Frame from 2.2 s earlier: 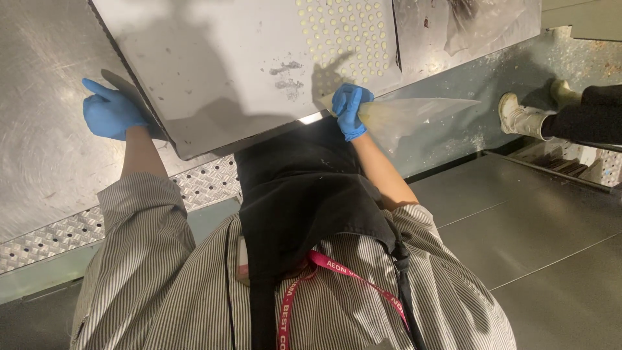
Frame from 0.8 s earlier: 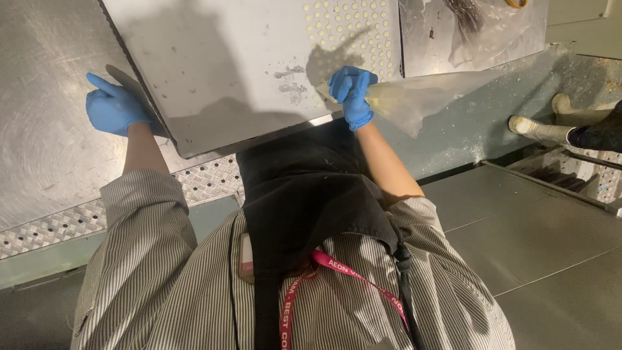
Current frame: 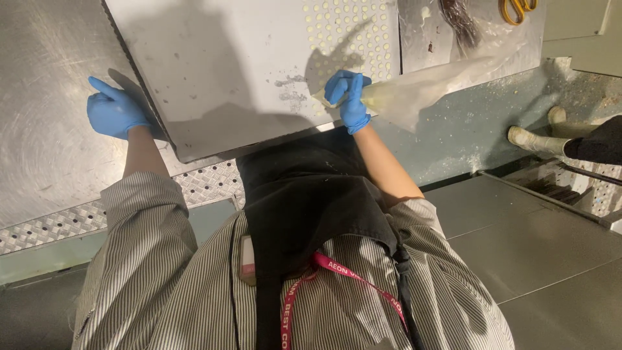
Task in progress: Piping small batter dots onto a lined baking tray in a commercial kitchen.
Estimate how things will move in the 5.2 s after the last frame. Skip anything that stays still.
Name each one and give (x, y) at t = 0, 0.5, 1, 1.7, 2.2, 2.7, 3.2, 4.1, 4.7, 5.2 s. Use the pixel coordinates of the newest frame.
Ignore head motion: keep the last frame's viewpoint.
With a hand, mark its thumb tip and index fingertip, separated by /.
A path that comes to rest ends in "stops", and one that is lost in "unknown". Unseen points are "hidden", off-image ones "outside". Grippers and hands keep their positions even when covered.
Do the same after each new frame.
clear piping bag of pale yellow batter: (391, 97) (385, 93) (388, 88) (377, 84) (380, 67) (372, 70) (380, 57) (387, 37) (374, 42) (382, 27)
right hand: (354, 72)/(336, 97) (343, 69)/(335, 96) (354, 66)/(334, 91) (338, 60)/(329, 88) (348, 46)/(332, 78) (334, 45)/(327, 73) (345, 31)/(330, 64) (354, 14)/(336, 54) (333, 20)/(328, 50) (349, 0)/(332, 40)

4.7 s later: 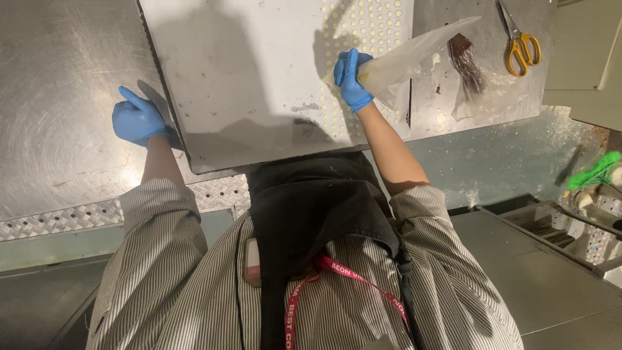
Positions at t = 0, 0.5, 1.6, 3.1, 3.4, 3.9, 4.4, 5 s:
clear piping bag of pale yellow batter: (384, 70) (393, 57) (388, 46) (381, 39) (389, 34) (419, 27) (413, 18) (409, 12)
left hand: (122, 87)/(142, 111) (122, 87)/(142, 112) (124, 88)/(144, 113) (121, 88)/(142, 113) (121, 88)/(142, 114) (125, 88)/(141, 110) (129, 89)/(145, 110) (135, 88)/(152, 112)
right hand: (347, 48)/(340, 74) (363, 32)/(345, 66) (362, 22)/(345, 54) (354, 14)/(343, 40) (358, 10)/(344, 38) outside/(413, 7) outside outside/(363, 27)

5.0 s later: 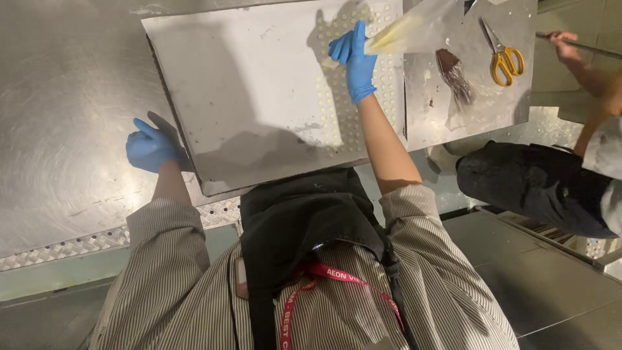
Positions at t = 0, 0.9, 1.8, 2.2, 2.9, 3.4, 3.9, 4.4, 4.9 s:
clear piping bag of pale yellow batter: (391, 38) (375, 48) (375, 35) (372, 34) (376, 26) (374, 21) (376, 19) (380, 15) (374, 12)
right hand: (363, 23)/(349, 53) (345, 33)/(339, 57) (347, 20)/(337, 42) (343, 21)/(338, 44) (347, 12)/(337, 34) (347, 6)/(337, 31) (346, 6)/(335, 26) outside/(337, 20) outside/(337, 16)

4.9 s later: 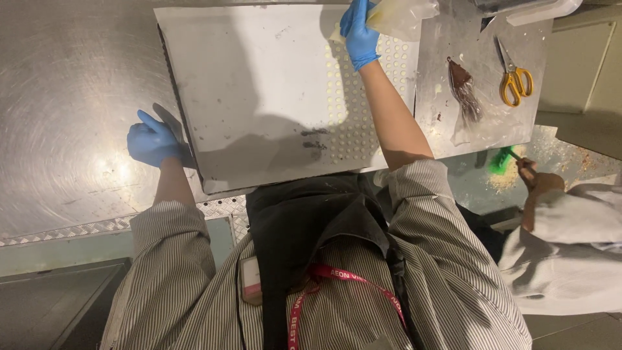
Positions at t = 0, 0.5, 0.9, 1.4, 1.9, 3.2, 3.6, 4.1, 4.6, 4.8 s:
clear piping bag of pale yellow batter: (388, 16) (400, 7) (395, 6) (403, 3) (387, 2) (384, 12) (390, 12) (384, 26) (392, 24) (394, 33)
right hand: (361, 0)/(350, 17) outside/(356, 7) outside/(357, 4) outside/(359, 1) outside/(344, 3) outside/(346, 14) outside/(346, 18) (358, 6)/(345, 32) (364, 5)/(349, 31) (367, 12)/(349, 40)

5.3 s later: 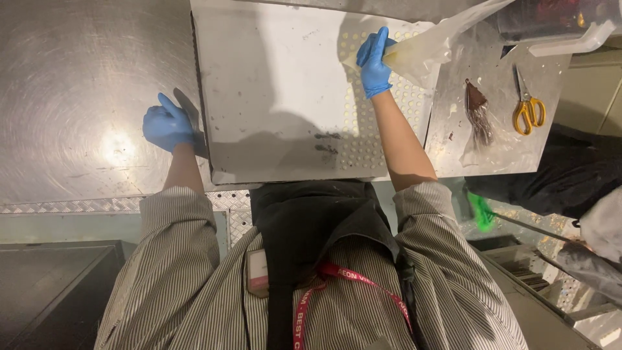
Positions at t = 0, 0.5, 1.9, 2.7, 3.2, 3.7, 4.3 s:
clear piping bag of pale yellow batter: (408, 53) (416, 60) (407, 76) (409, 86) (404, 91) (413, 98) (405, 104)
right hand: (384, 31)/(368, 53) (392, 36)/(370, 62) (381, 53)/(364, 77) (384, 63)/(365, 88) (379, 67)/(364, 87) (390, 73)/(368, 95) (379, 78)/(362, 100)

